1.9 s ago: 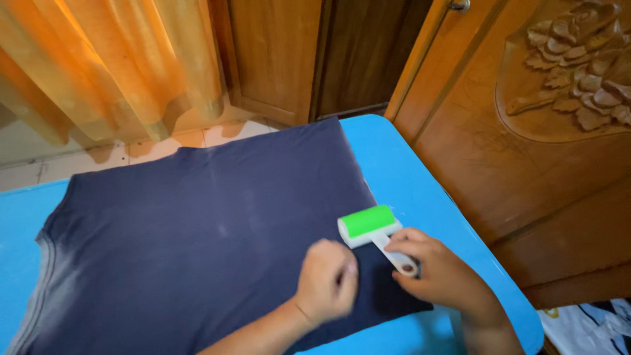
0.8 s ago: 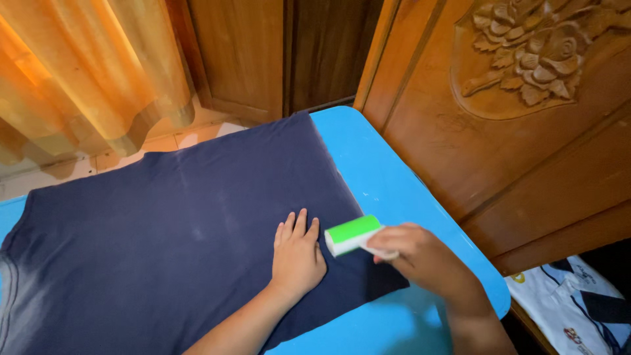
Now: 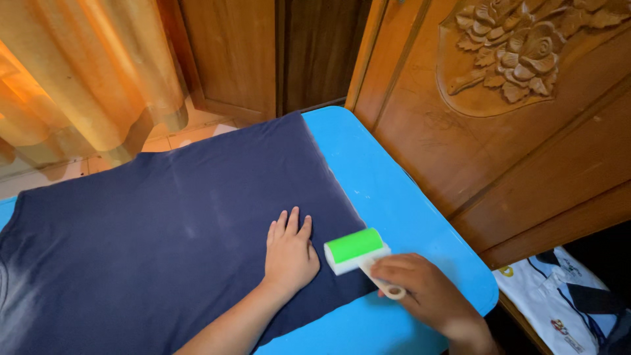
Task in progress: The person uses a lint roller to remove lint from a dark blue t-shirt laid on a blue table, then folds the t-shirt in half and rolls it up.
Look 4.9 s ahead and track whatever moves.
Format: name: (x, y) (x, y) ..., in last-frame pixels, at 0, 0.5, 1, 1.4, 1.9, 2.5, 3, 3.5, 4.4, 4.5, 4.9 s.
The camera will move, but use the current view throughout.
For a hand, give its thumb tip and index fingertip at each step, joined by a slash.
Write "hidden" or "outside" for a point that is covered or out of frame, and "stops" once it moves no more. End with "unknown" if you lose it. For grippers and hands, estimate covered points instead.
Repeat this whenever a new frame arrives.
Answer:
green and white lint roller: (358, 250) (365, 265) (362, 264) (356, 248) (366, 278) (357, 256) (347, 244) (322, 197) (309, 179) (307, 170) (305, 169)
left hand: (307, 244)/(307, 217) (307, 244)/(308, 216) (308, 245)/(307, 217) (308, 244)/(308, 217) (308, 244)/(308, 216) (308, 245)/(307, 218) (308, 246)/(302, 213) (306, 246)/(294, 210) (310, 250)/(298, 216) (315, 249)/(300, 216) (318, 250)/(302, 218)
right hand: (384, 288)/(373, 270) (392, 299)/(385, 285) (387, 286)/(382, 279) (381, 283)/(375, 272) (393, 289)/(386, 283) (391, 275)/(377, 267) (369, 244)/(364, 241) (345, 197)/(336, 196) (330, 179)/(323, 177) (330, 182)/(320, 176) (325, 158)/(317, 159)

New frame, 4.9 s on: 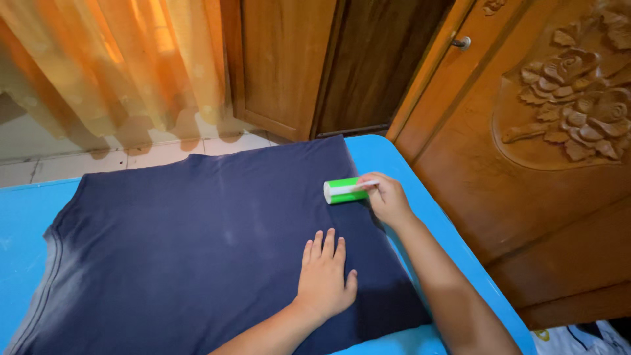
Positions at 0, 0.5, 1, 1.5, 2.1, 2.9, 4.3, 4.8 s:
green and white lint roller: (347, 190) (333, 155) (328, 150) (330, 159) (339, 182) (353, 219) (385, 285) (389, 307)
left hand: (352, 273)/(339, 238) (353, 274)/(339, 238) (353, 274)/(340, 238) (369, 298)/(366, 262) (368, 304)/(371, 278) (368, 321)/(369, 304) outside/(233, 354) outside
right hand: (368, 183)/(360, 183) (348, 154)/(342, 153) (348, 142)/(338, 141) (347, 145)/(340, 147) (355, 162)/(349, 165) (378, 210)/(369, 210) (424, 303)/(408, 292) (429, 311)/(413, 308)

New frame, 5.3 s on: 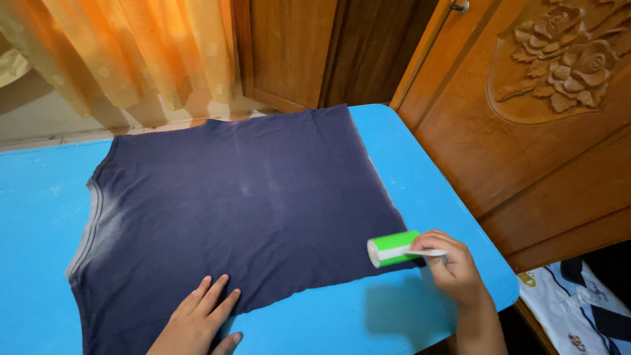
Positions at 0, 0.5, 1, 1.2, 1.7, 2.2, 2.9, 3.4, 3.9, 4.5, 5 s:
green and white lint roller: (395, 248) (393, 249) (361, 274) (311, 301) (242, 328) (230, 344) outside outside outside outside (215, 342)
left hand: (242, 334)/(238, 289) (250, 323)/(250, 280) (217, 327)/(214, 277) outside/(191, 284) outside/(173, 292) outside/(149, 315) outside/(125, 329) outside/(102, 330) outside/(95, 336) outside/(138, 332) outside/(126, 326)
right hand: (425, 250)/(416, 249) (412, 249)/(407, 246) (403, 259)/(399, 246) (362, 284)/(364, 272) (282, 307)/(285, 304) (271, 319)/(270, 315) (210, 341)/(211, 335) outside/(192, 354) outside (265, 319)/(264, 316) (256, 319)/(263, 315)

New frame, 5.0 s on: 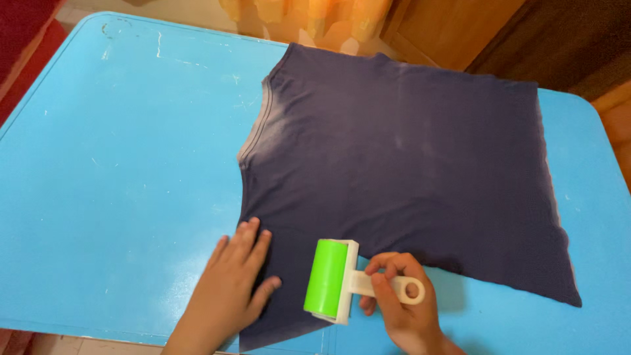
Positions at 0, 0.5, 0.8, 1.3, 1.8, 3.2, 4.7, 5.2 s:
green and white lint roller: (333, 280) (317, 280) (289, 268) (267, 261) (257, 258) (325, 260) (413, 261) (552, 284)
left hand: (276, 280)/(265, 232) (231, 248)/(241, 229) (225, 238)/(234, 223) (220, 238)/(228, 222) (217, 244)/(229, 223) (262, 261)/(260, 222) (352, 281)/(362, 244) (483, 287)/(482, 264)
right hand: (377, 279)/(385, 278) (357, 293)/(366, 285) (329, 288)/(330, 277) (304, 269)/(306, 264) (301, 251)/(298, 250) (367, 254)/(360, 255) (443, 294)/(465, 291) (583, 302)/(590, 322)

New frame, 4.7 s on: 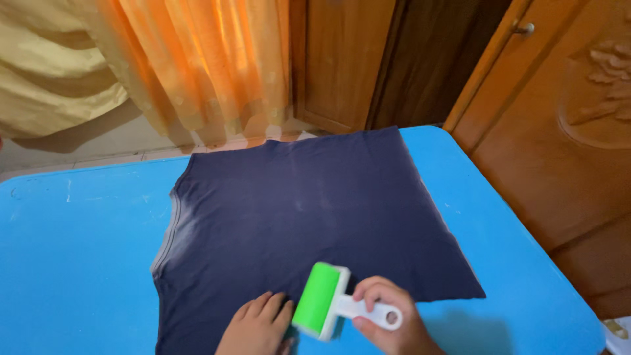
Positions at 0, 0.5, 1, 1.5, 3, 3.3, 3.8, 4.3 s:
green and white lint roller: (323, 301) (449, 279) (453, 270) (439, 237) (397, 151) (392, 142) (386, 138) (381, 128)
left hand: (291, 339)/(293, 299) (399, 303)/(394, 281) (421, 298)/(412, 279) (427, 316)/(437, 293) (456, 284)/(463, 268) (457, 282)/(460, 267) (444, 279)/(446, 257) (445, 277)/(445, 258)
right hand: (358, 323)/(372, 313) (475, 286)/(486, 302) (470, 285)/(485, 298) (446, 249)/(463, 254) (403, 161)/(414, 163) (396, 152)/(407, 154) (394, 139)/(402, 142) (386, 136)/(394, 139)

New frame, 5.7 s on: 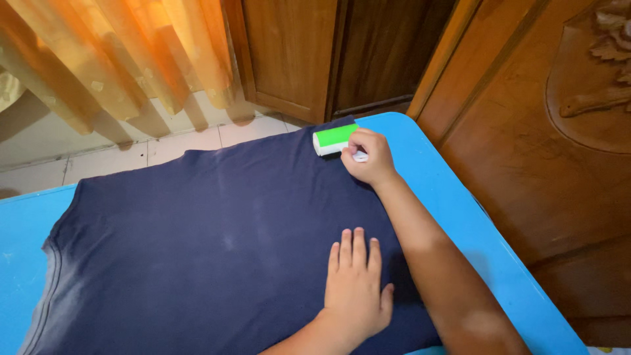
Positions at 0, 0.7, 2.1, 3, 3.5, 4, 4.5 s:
green and white lint roller: (337, 140) (337, 150) (345, 163) (350, 187) (359, 229) (384, 252) (378, 263)
left hand: (389, 290)/(372, 240) (387, 289)/(367, 240) (386, 288)/(366, 239) (387, 288)/(369, 244) (413, 348)/(399, 309) (369, 322)/(353, 313) (343, 308)/(341, 278)
right hand: (346, 150)/(356, 153) (349, 151)/(361, 150) (344, 149)/(353, 154) (349, 173)/(355, 176) (364, 241)/(371, 242) (385, 272)/(394, 271) (383, 270)/(400, 274)

